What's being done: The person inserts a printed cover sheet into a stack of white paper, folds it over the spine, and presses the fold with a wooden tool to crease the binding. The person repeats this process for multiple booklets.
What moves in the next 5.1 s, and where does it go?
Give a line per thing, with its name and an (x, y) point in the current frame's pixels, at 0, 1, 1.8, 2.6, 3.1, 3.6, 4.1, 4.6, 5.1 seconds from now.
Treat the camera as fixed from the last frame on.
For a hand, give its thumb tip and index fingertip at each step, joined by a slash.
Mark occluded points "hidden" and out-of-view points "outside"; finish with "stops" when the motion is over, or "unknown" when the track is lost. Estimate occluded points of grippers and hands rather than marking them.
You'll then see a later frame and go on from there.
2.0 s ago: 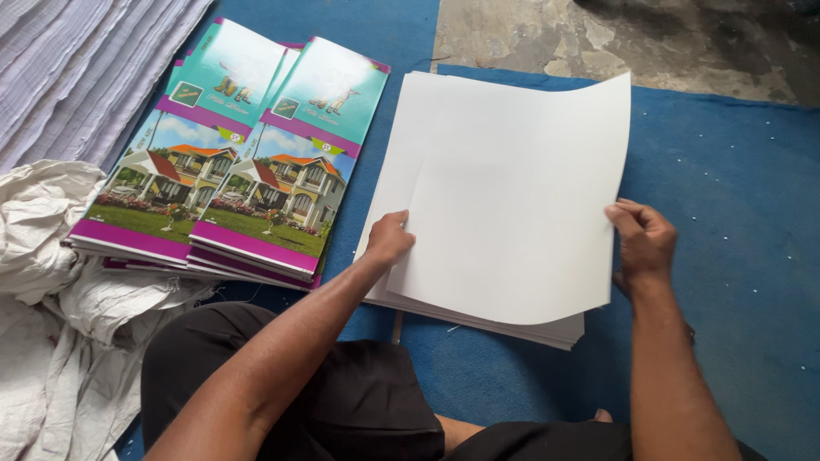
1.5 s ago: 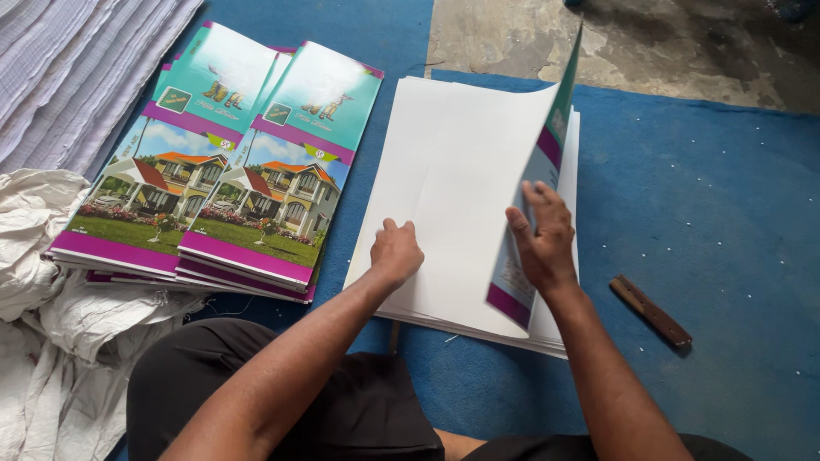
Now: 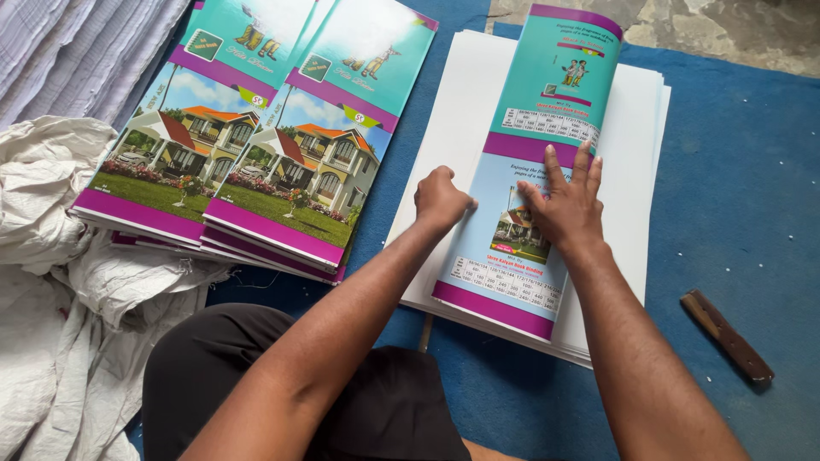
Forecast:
dark brown wooden comb-like tool: (726, 337) (726, 337) (726, 337) (726, 337) (726, 337) (726, 337) (717, 332) (690, 266) (582, 230)
left hand: (474, 202)/(448, 175) (453, 194)/(452, 184) (481, 200)/(483, 197) (492, 233)/(492, 204) (491, 229)/(506, 189) (493, 229)/(507, 195) (490, 234)/(508, 194) (498, 230)/(514, 195) (504, 251)/(511, 194)
right hand: (518, 186)/(549, 150) (515, 190)/(542, 156) (516, 187)/(540, 158) (523, 196)/(548, 168) (553, 191)/(563, 175) (695, 263)/(689, 246) (708, 327)/(712, 308) (675, 272)/(670, 256) (569, 238)/(554, 210)

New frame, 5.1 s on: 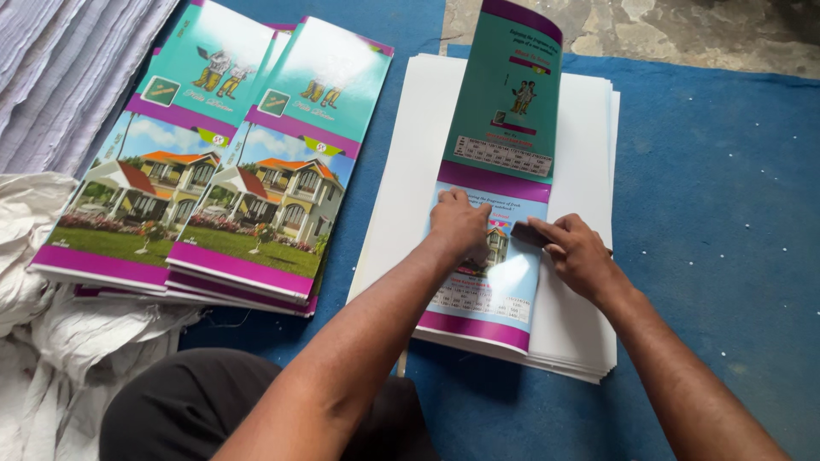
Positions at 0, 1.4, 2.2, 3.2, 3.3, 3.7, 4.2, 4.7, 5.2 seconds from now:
printed cover sheet with white back: (495, 184) (492, 182) (490, 179) (495, 185) (493, 188) (497, 189) (496, 187) (499, 192) (479, 193)
dark brown wooden comb-like tool: (551, 243) (556, 107) (552, 107) (541, 239) (538, 257) (539, 308) (543, 343) (573, 346) (686, 313)
left hand: (480, 265)/(484, 207) (477, 255)/(482, 204) (476, 261)/(480, 205) (484, 266)/(485, 201) (484, 267)/(484, 202) (486, 268)/(486, 206) (485, 246)/(485, 205) (532, 271)/(510, 236) (511, 281)/(496, 230)
right hand: (544, 249)/(526, 221) (556, 120)/(554, 93) (550, 119)/(556, 97) (537, 250)/(520, 225) (539, 262)/(519, 237) (542, 308)/(517, 289) (543, 341)/(517, 322) (567, 346)/(540, 319) (667, 302)/(668, 284)

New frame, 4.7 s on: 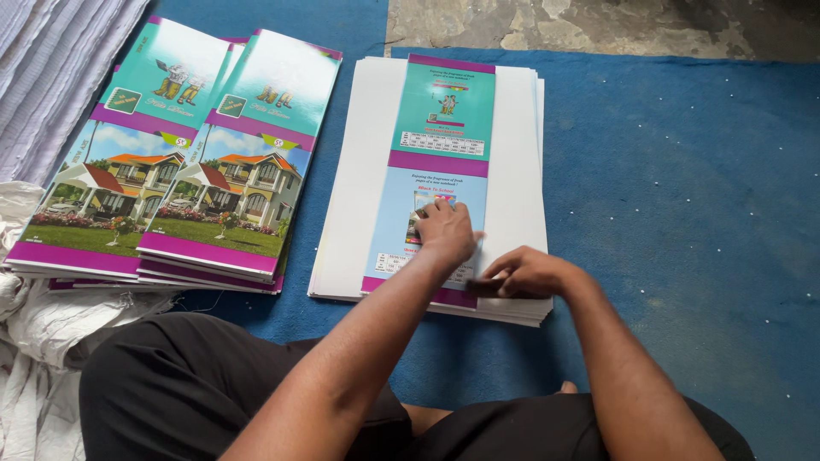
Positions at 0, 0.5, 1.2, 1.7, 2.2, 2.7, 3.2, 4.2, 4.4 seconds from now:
printed cover sheet with white back: (438, 168) (421, 170) (403, 144) (346, 123) (281, 137) (276, 144) stops
printed cover sheet with white back: (510, 182) (510, 182) (510, 182) (510, 182) (510, 182) (510, 182) (510, 182) (461, 177) (466, 175)
dark brown wooden comb-like tool: (504, 288) (595, 255) (623, 273) stops
left hand: (472, 235)/(453, 208) (456, 246)/(441, 203) (406, 181)/(401, 149) (303, 131)/(293, 120) (215, 161)/(207, 147) (278, 175)/(281, 166) (352, 223)/(342, 203) (354, 208)/(338, 200) (350, 206)/(344, 207)
right hand: (505, 295)/(482, 276) (586, 253)/(587, 239) (524, 253)/(550, 247) (526, 252)/(552, 247) (526, 251)/(552, 244) (528, 250)/(554, 244) (530, 253)/(554, 246) (560, 223)/(569, 216) (568, 224)/(578, 218)

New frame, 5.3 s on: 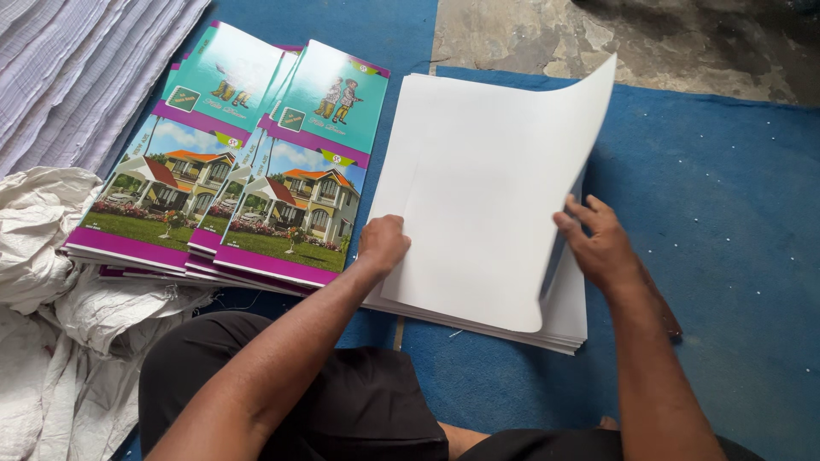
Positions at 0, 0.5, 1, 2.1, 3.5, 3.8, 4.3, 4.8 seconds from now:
printed cover sheet with white back: (500, 202) (502, 196) (482, 158) (470, 170) (464, 173) stops
left hand: (402, 238)/(400, 235) (420, 231)/(426, 221) (432, 200)/(432, 203) (402, 211)/(395, 200) (437, 244)/(427, 205) (436, 244)/(456, 187) stops
right hand: (558, 215)/(569, 201) (471, 228)/(484, 194) (435, 219)/(437, 196) (448, 198)/(475, 160) (465, 189)/(484, 156) (466, 197)/(488, 168) (466, 198)/(486, 169) (538, 211)/(543, 194)

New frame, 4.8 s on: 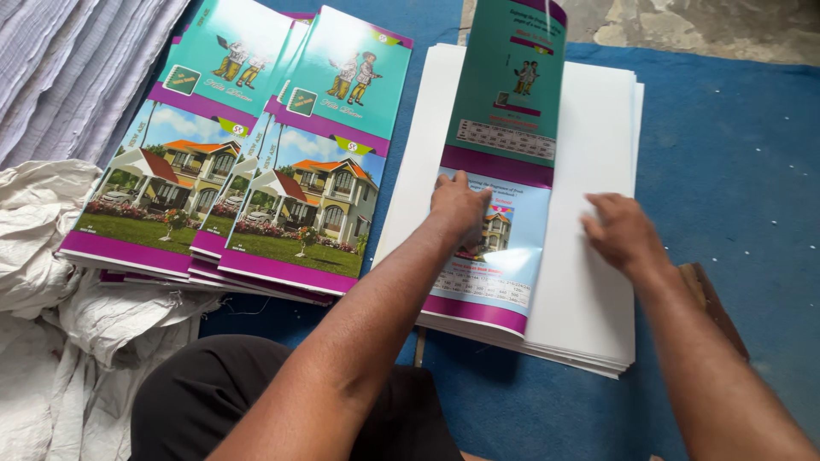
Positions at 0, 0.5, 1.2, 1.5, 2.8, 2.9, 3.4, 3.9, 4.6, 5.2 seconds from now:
dark brown wooden comb-like tool: (715, 311) (710, 312) (595, 238) (547, 238) (565, 107) (568, 99) (570, 83) (564, 117) (554, 211) (553, 300)
left hand: (468, 255)/(490, 190) (469, 259)/(489, 194) (471, 258)/(490, 192) (467, 255)/(489, 192) (472, 230)/(490, 188) (472, 231)/(488, 189) (471, 230)/(483, 190) (471, 232)/(488, 188) (470, 255)/(485, 186) (466, 250)/(480, 186)
right hand: (584, 218)/(590, 198) (692, 304)/(721, 299) (592, 240)/(578, 225) (548, 248)/(528, 221) (567, 117)/(562, 90) (569, 108)/(567, 81) (571, 95)/(578, 70) (561, 133)/(557, 108) (552, 220)/(535, 194) (549, 301)/(523, 282)

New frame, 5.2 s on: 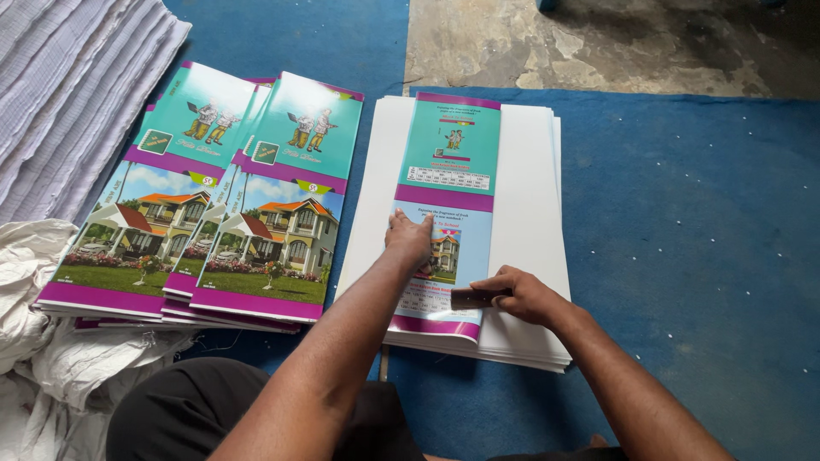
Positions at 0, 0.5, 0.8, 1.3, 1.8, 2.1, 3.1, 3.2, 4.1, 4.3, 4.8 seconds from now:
printed cover sheet with white back: (445, 202) (447, 206) (445, 204) (442, 208) (414, 201) (404, 183) (286, 180) (289, 181) (281, 184) stops
printed cover sheet with white back: (524, 224) (524, 224) (524, 224) (524, 224) (524, 224) (524, 224) (524, 224) (524, 224) (470, 215) (476, 215) (491, 224)
dark brown wooden comb-like tool: (489, 298) (498, 331) (530, 296) (624, 295) (629, 305) stops
left hand: (422, 267)/(430, 210) (433, 241)/(424, 220) (461, 258)/(452, 234) (480, 282)/(456, 232) (436, 259)/(434, 261) (407, 236)/(406, 237) (225, 203)/(227, 200) (225, 211)/(223, 201) (348, 236)/(338, 224) (368, 245)/(362, 256) (394, 261)/(387, 243)
right hand: (495, 304)/(471, 289) (507, 332)/(480, 321) (525, 296)/(514, 272) (622, 288)/(635, 269) (546, 283)/(565, 276) (543, 286)/(568, 282) (530, 285)/(569, 280) (528, 286)/(569, 281) (564, 256)/(581, 246) (573, 258)/(589, 247) (585, 242)/(594, 228)

